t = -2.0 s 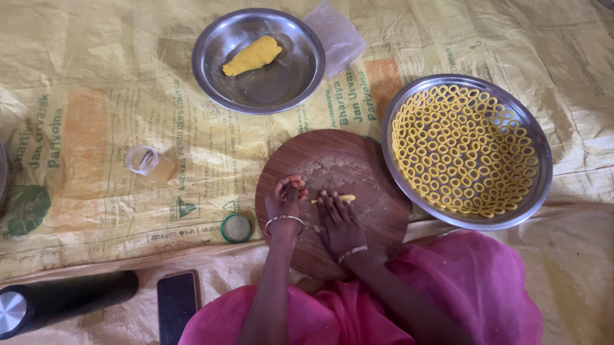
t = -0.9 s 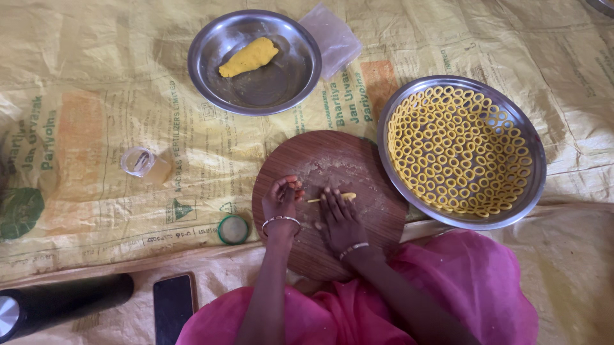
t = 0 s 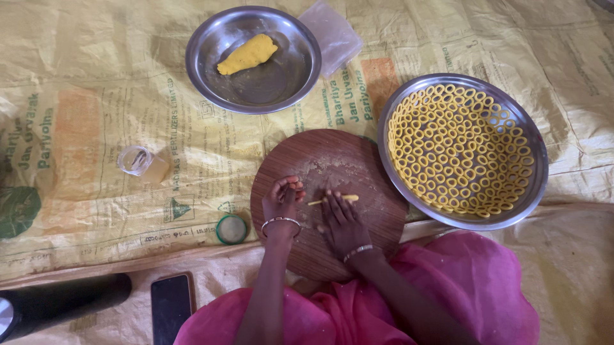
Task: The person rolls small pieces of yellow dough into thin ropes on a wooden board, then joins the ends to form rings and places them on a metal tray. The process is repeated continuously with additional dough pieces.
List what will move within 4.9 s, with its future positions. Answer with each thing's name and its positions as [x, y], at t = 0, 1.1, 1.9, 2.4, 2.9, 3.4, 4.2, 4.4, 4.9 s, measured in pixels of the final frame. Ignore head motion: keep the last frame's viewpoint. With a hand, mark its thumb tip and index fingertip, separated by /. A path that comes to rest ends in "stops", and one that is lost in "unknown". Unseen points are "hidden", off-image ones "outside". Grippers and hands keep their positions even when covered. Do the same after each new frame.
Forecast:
yellow dough rope: [334, 200] [336, 199] [338, 199] [339, 201] [339, 199] [339, 195] [339, 193] [338, 188] [339, 188]
right hand: [320, 226]/[327, 197] [325, 228]/[331, 198] [334, 220]/[337, 193] [332, 231]/[338, 200] [336, 225]/[340, 196] [336, 214]/[340, 185] [339, 210]/[344, 183] [334, 199]/[340, 172] [337, 199]/[344, 171]

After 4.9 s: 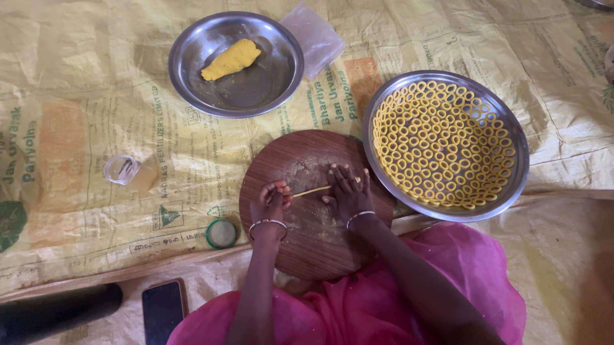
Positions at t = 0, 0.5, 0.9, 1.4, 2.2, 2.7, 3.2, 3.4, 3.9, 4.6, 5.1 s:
yellow dough rope: [327, 188] [329, 187] [331, 194] [331, 196] [333, 189] [333, 186] [334, 187] [335, 199] [336, 196] [336, 192] [340, 188]
left hand: [281, 186]/[284, 182] [281, 187]/[284, 183] [283, 187]/[284, 183] [282, 186]/[285, 183] [281, 188]/[284, 185] [281, 189]/[282, 185] [279, 191]/[282, 187] [279, 191]/[282, 187] [279, 193]/[282, 190] [302, 202]/[302, 193] [311, 205]/[311, 203]
right hand: [326, 199]/[331, 171] [329, 196]/[334, 169] [336, 215]/[341, 186] [339, 214]/[344, 186] [340, 204]/[346, 176] [340, 198]/[346, 170] [342, 197]/[348, 169] [349, 224]/[354, 193] [352, 218]/[357, 188] [366, 191]/[358, 170] [319, 222]/[327, 205]

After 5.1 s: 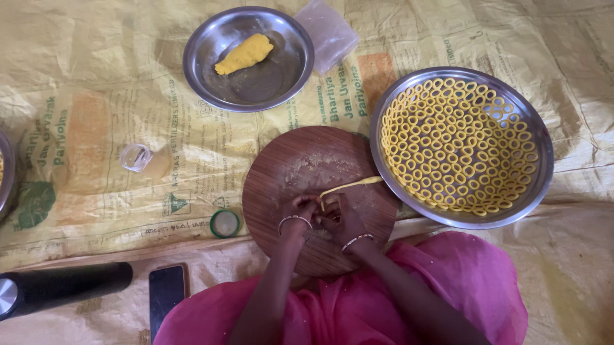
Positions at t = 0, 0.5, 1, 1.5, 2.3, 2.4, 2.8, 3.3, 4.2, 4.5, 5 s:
yellow dough rope: [344, 186] [348, 188] [347, 186] [355, 188] [363, 187] stops
small yellow dough ring: hidden hidden [330, 202] [329, 201] [327, 199] [327, 200] [311, 195] [324, 198] stops
left hand: [317, 200]/[318, 198] [320, 195]/[321, 202] [323, 192]/[324, 190] [324, 194]/[327, 193] [327, 201]/[325, 195] [327, 201]/[323, 194] [313, 192]/[309, 187] [324, 194]/[323, 188] [320, 194]/[320, 185] [318, 193]/[322, 189] [324, 197]/[323, 190]
right hand: [320, 218]/[330, 202] [329, 210]/[328, 202] [339, 209]/[332, 200] [338, 204]/[336, 196] [337, 203]/[329, 187] [335, 204]/[329, 189] [333, 208]/[330, 197] [327, 201]/[326, 193] [334, 192]/[327, 191] stops

